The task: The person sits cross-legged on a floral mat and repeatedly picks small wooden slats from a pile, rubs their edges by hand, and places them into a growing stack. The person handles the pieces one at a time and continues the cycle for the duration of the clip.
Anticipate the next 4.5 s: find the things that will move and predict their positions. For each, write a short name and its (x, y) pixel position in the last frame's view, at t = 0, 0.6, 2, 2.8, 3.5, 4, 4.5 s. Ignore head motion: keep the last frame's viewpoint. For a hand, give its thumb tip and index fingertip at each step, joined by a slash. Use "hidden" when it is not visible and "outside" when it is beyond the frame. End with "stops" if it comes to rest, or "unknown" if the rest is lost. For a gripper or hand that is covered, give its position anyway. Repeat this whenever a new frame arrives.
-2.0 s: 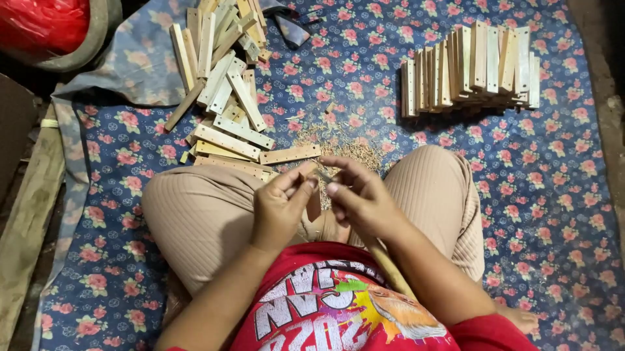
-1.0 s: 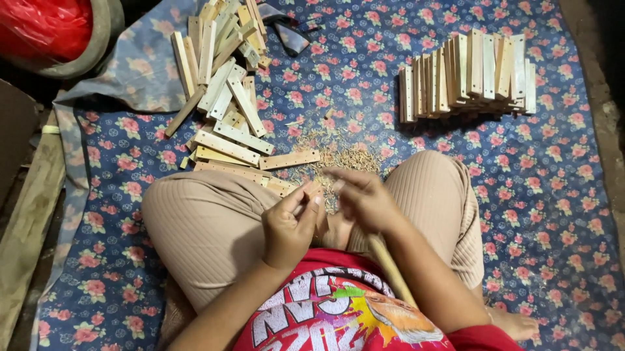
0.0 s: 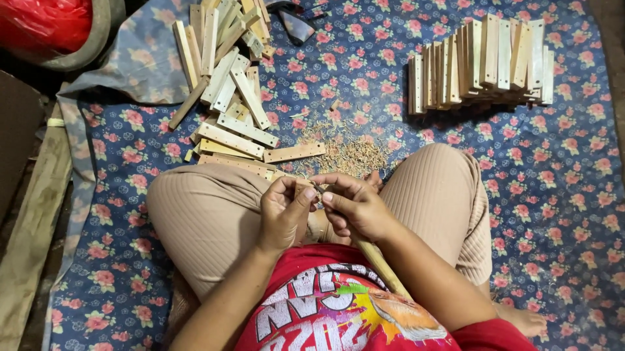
knife with long wooden handle: (373, 255) (374, 260) (377, 258) (386, 260) (395, 249) (380, 256) (417, 252)
reddish-tan wooden slat: (303, 209) (307, 211) (306, 207) (314, 209) (311, 218) (320, 213) (349, 203)
left hand: (313, 190)/(306, 187) (306, 195)/(307, 183) (306, 182)/(314, 176) (323, 193)/(322, 193) (307, 198)/(307, 188) (320, 198)/(327, 192) (337, 216)/(336, 206)
right hand: (328, 196)/(316, 180) (330, 202)/(321, 174) (335, 197)/(323, 173) (346, 191)/(335, 167) (363, 177)/(354, 157) (338, 191)/(326, 174) (370, 186)/(368, 163)

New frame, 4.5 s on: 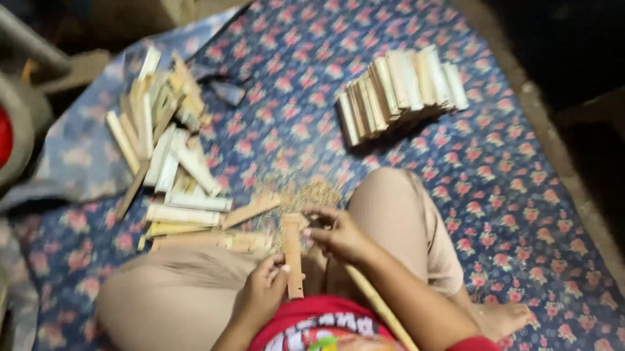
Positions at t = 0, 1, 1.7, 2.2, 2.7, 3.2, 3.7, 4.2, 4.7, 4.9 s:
knife with long wooden handle: (365, 289) (429, 185) (363, 233) (329, 275) (297, 297) (295, 301) (323, 269) (297, 297) stops
reddish-tan wooden slat: (292, 256) (414, 84) (403, 87) stops
pale cream wooden slat: (195, 169) (195, 169) (187, 177) (209, 224) (221, 248) (224, 251) (234, 260) (224, 263) (229, 277) (227, 272)
left hand: (284, 272)/(284, 260) (414, 94)/(405, 90) (205, 176)/(185, 165) (212, 231)/(201, 217) (221, 260)/(220, 262) (224, 260)/(224, 266) (233, 264)/(233, 278) (217, 248)/(228, 245) (218, 245)/(227, 250) (221, 248)/(230, 252)
right hand: (305, 235)/(301, 211) (431, 121)/(428, 113) (323, 181)/(312, 167) (287, 232)/(275, 223) (230, 258)/(220, 228) (232, 259)/(221, 231) (272, 209)/(261, 197) (239, 255)/(226, 233) (247, 249)/(231, 235) (245, 253)/(228, 234)

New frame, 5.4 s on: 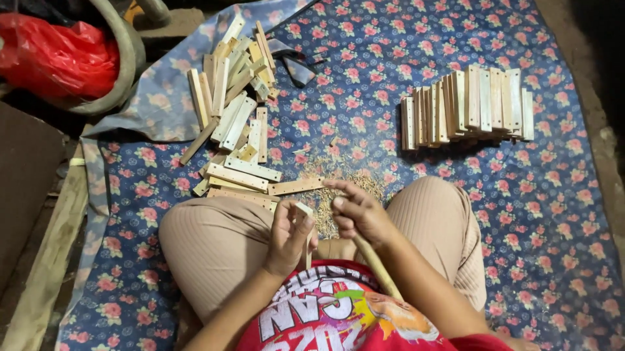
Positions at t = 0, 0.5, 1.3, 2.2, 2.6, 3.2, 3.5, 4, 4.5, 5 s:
knife with long wooden handle: (370, 256) (362, 269) (380, 259) (381, 262) (382, 253) (376, 264) (367, 264) (374, 256) (366, 265) (372, 266)
pale cream wooden slat: (306, 234) (306, 225) (309, 234) (293, 236) (311, 203) (305, 196) (311, 200) (307, 218) (303, 219) (313, 227)
left hand: (310, 216)/(305, 208) (304, 209)/(309, 199) (298, 209)/(311, 203) (283, 213)/(300, 238) (280, 199)/(306, 182) (317, 198)/(317, 209) (310, 203)/(315, 187) (309, 200)/(316, 194) (310, 203)/(309, 201) (314, 208)/(316, 199)
right hand: (337, 200)/(328, 183) (319, 218)/(311, 191) (348, 195)/(336, 179) (351, 200)/(343, 183) (345, 190)/(340, 177) (330, 200)/(323, 177) (322, 206)/(317, 178) (341, 196)/(331, 174) (325, 212)/(315, 193) (337, 211)/(327, 190)

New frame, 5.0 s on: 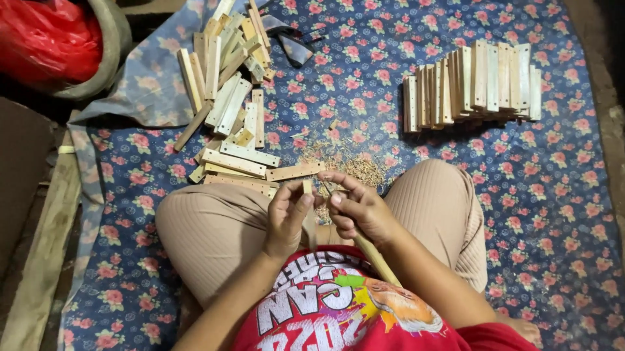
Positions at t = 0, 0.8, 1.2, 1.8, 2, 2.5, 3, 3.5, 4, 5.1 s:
knife with long wooden handle: (371, 253) (376, 248) (371, 253) (414, 247) (438, 226) (482, 182) (441, 223) (395, 230) (374, 254) (371, 259)
pale cream wooden slat: (310, 214) (311, 212) (306, 210) (344, 193) (418, 122) (482, 75) stops
pale greenish wooden slat: (250, 154) (250, 154) (250, 154) (250, 154) (250, 154) (250, 154) (258, 150) (263, 143) (304, 189) (305, 211)
left hand: (311, 195)/(312, 185) (297, 184)/(313, 182) (302, 185)/(318, 186) (340, 192)/(340, 187) (420, 125)/(409, 122) (477, 77)/(460, 73) (301, 148)/(308, 135) (284, 134)/(284, 126) (309, 197)/(305, 174) (315, 193)/(312, 193)
right hand: (335, 197)/(324, 175) (340, 186)/(328, 170) (332, 196)/(321, 177) (388, 186)/(381, 175) (419, 154)/(420, 144) (504, 103)/(512, 95) (419, 164)/(409, 155) (363, 166)/(351, 160) (324, 199)/(319, 170) (326, 203)/(315, 181)

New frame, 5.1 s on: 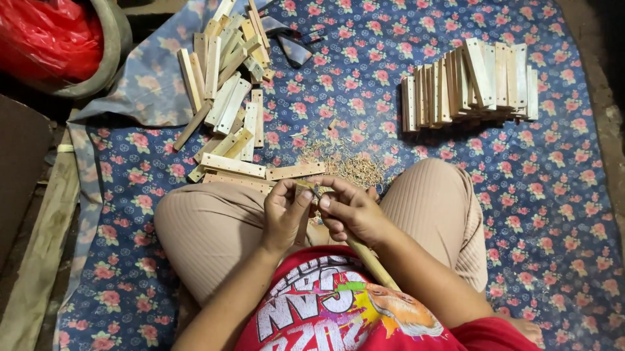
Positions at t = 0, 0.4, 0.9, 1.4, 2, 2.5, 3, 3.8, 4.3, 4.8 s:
knife with long wooden handle: (367, 257) (377, 253) (368, 255) (371, 257) (374, 259) (372, 258) (370, 254) (375, 251) (387, 247) (381, 254)
pale greenish wooden slat: (303, 210) (305, 218) (303, 216) (305, 214) (313, 223) (311, 217) (304, 213) (304, 196) (312, 233) (317, 188)
left hand: (312, 192)/(309, 191) (316, 196)/(312, 198) (308, 192)/(306, 195) (305, 195)/(307, 187) (312, 198)/(317, 189) (316, 202)/(316, 190) (308, 186)/(315, 199) (259, 162)/(276, 177) (325, 223)/(333, 222) (322, 189)/(329, 172)
right hand: (323, 202)/(312, 179) (338, 188)/(326, 174) (323, 201)/(313, 187) (329, 202)/(318, 178) (329, 202)/(321, 181) (331, 201)/(320, 181) (329, 200)/(319, 180) (333, 196)/(324, 188) (329, 186)/(326, 167) (336, 187)/(332, 160)

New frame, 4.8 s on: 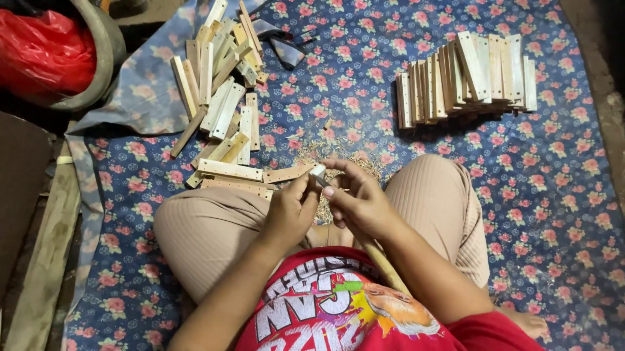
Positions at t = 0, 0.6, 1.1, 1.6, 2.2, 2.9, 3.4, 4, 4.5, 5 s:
knife with long wooden handle: (375, 254) (388, 247) (369, 255) (368, 253) (368, 257) (371, 262) (369, 265) (370, 264) (374, 258) (368, 261)
pale greenish wooden slat: (311, 190) (315, 201) (302, 206) (301, 210) (303, 210) (306, 216) (310, 223) (310, 216) (303, 220) (300, 223)
left hand: (315, 191)/(321, 174) (323, 196)/(328, 181) (307, 183)/(312, 186) (307, 185)/(312, 192) (312, 196)/(312, 201) (311, 203)/(304, 189) (314, 206)/(308, 198) (315, 205)/(309, 196) (295, 189)/(313, 191) (309, 196)/(312, 209)
right hand: (328, 189)/(324, 162) (347, 177)/(335, 160) (326, 197)/(317, 172) (328, 199)/(314, 178) (327, 202)/(315, 179) (329, 206)/(318, 177) (320, 213)/(310, 186) (323, 210)/(312, 181) (332, 202)/(321, 180) (326, 210)/(312, 191)

